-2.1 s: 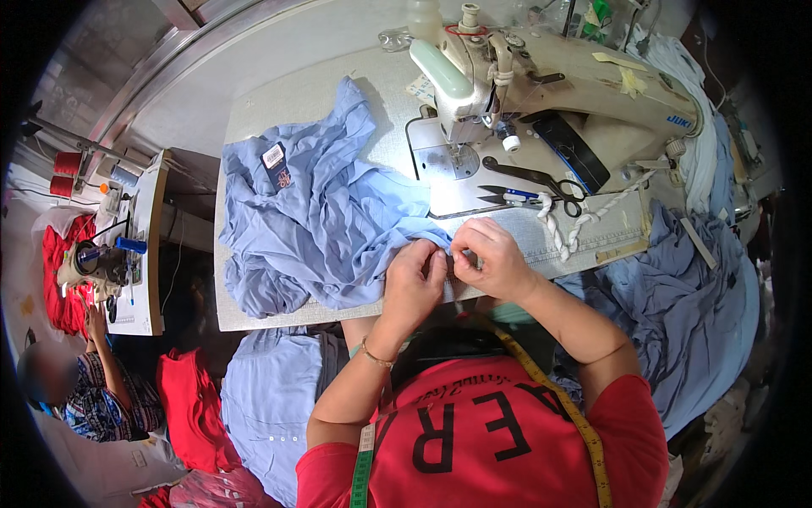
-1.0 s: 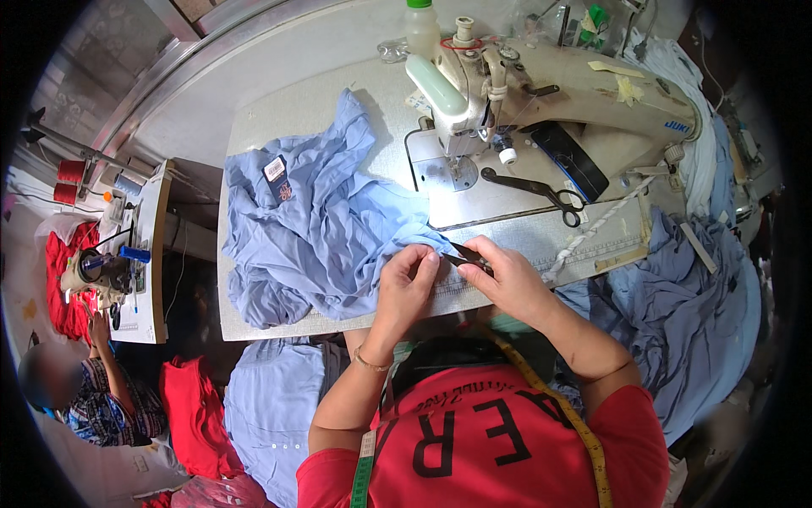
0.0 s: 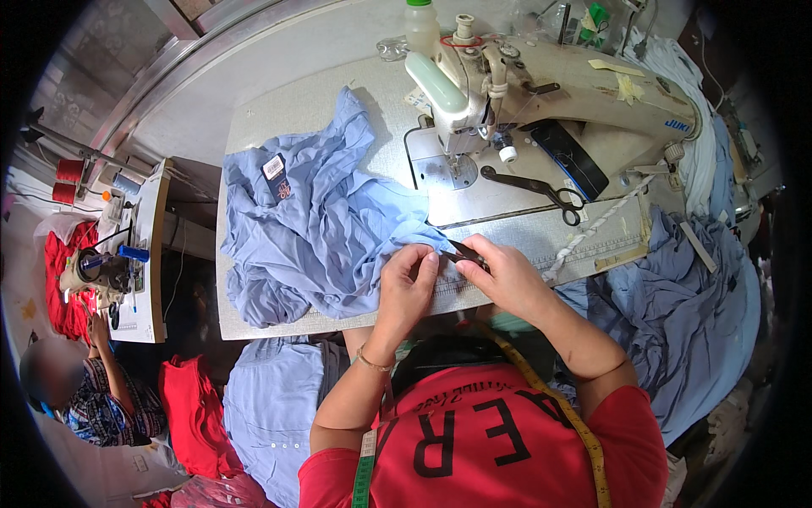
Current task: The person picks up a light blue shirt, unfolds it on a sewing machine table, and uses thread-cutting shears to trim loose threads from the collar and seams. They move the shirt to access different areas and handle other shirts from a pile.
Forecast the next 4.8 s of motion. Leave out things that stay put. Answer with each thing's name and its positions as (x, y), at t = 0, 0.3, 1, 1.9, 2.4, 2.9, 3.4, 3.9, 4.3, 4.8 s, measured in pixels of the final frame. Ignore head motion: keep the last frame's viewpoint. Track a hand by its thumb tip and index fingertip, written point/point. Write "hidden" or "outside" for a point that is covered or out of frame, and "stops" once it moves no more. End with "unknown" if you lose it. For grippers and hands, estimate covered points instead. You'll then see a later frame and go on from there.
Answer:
black thread snips with blue handle and white cord: (471, 255) (467, 257) (472, 254) (474, 257) (464, 255) (469, 260) (469, 247) (465, 249) (494, 226) (469, 256)
right hand: (461, 266)/(469, 255) (457, 267)/(463, 251) (461, 263)/(465, 248) (465, 268)/(467, 251) (462, 266)/(469, 252) (456, 268)/(457, 250) (457, 259)/(463, 240) (451, 259)/(449, 223) (466, 236)/(468, 212) (446, 268)/(454, 250)

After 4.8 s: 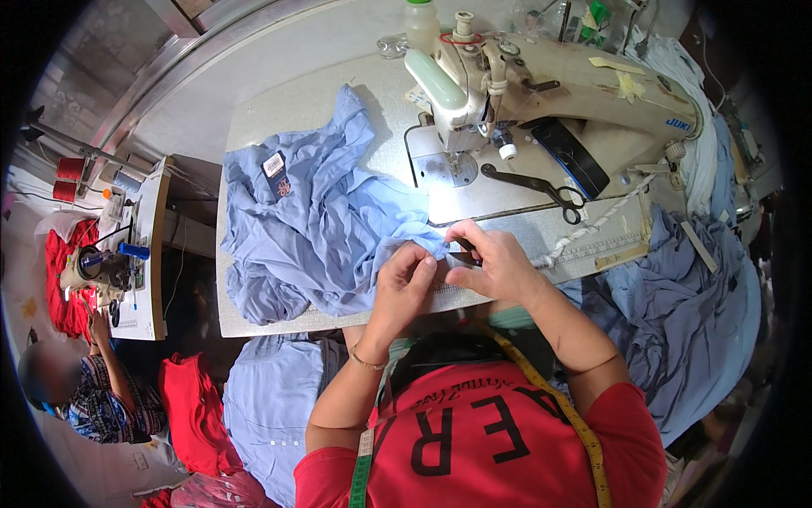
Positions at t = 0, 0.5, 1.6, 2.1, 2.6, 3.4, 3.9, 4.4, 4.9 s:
black thread snips with blue handle and white cord: (469, 254) (462, 256) (469, 253) (470, 228) (470, 241) (458, 245) (455, 245) (471, 247) (486, 243)
left hand: (431, 260)/(431, 268) (431, 263)/(429, 271) (431, 257)/(435, 261) (434, 244)/(438, 246) (432, 245)/(439, 249) (435, 249)/(437, 254) stops
right hand: (447, 266)/(454, 247) (447, 270)/(459, 258) (442, 257)/(444, 239) (445, 232)/(442, 238) (459, 252)/(463, 229) (464, 252)/(466, 242) (471, 251)/(466, 244) (459, 262)/(459, 240) (457, 261)/(461, 244)

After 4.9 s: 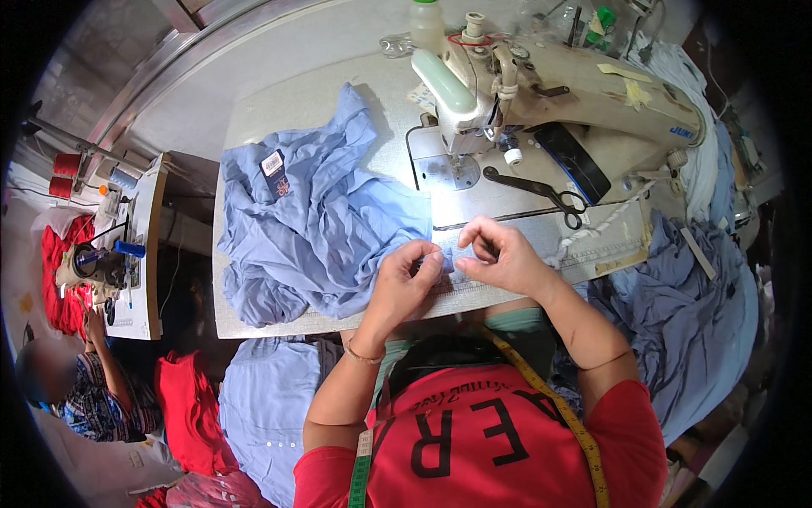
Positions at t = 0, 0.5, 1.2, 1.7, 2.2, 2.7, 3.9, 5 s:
black thread snips with blue handle and white cord: (488, 248) (466, 268) (469, 260) (468, 253) (478, 241) (464, 241) (478, 229) (460, 254)
left hand: (438, 256)/(439, 260) (440, 257)/(440, 262) (437, 256)/(438, 257) (434, 253)/(436, 256) (432, 253)/(436, 254) (432, 257)/(425, 241) (433, 248)/(437, 249) (420, 247)/(430, 241)
right hand: (458, 265)/(463, 248) (456, 266)/(457, 252) (448, 262)/(454, 252) (456, 250)/(460, 238) (455, 252)/(454, 233) (442, 263)/(455, 254) (452, 239)/(449, 229) (442, 261)/(450, 246)

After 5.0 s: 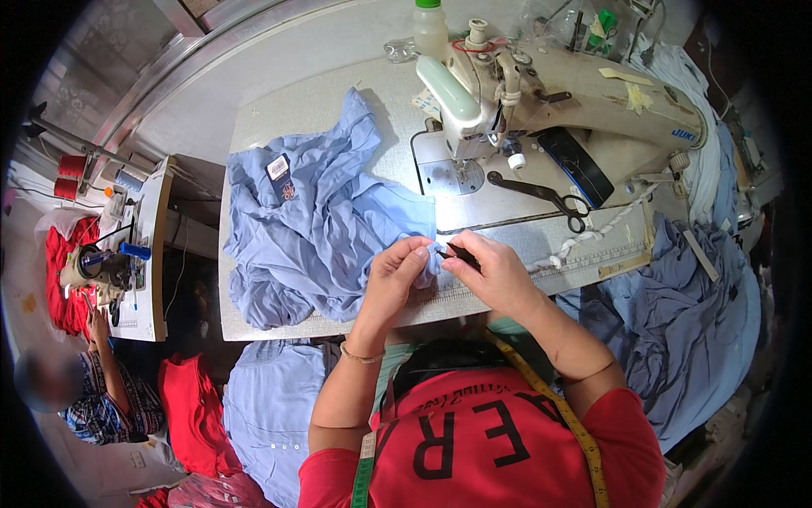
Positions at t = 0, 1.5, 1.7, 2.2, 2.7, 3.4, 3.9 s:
black thread snips with blue handle and white cord: (464, 258) (468, 261) (470, 264) (478, 247) (480, 275) (529, 197) (529, 197)
left hand: (424, 251)/(434, 245) (435, 253)/(443, 256) (436, 252)/(442, 255) (442, 247)/(450, 254) (435, 239)/(442, 248) (434, 260)/(439, 257) (432, 265)/(431, 250)
right hand: (447, 265)/(455, 250) (453, 258)/(452, 247) (456, 259)/(456, 253) (461, 260)/(457, 252) (476, 266)/(468, 255) (449, 265)/(438, 238) (448, 264)/(443, 247)

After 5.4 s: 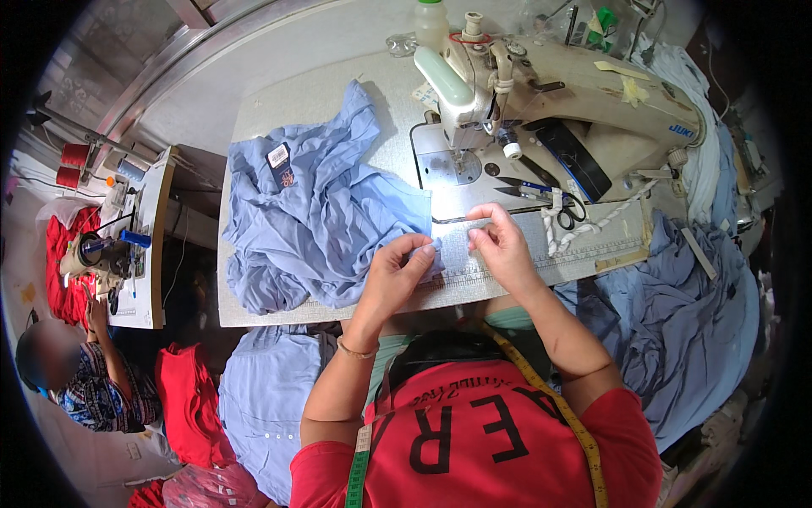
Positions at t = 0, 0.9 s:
left hand: (431, 249)/(434, 251) (346, 256)/(338, 248)

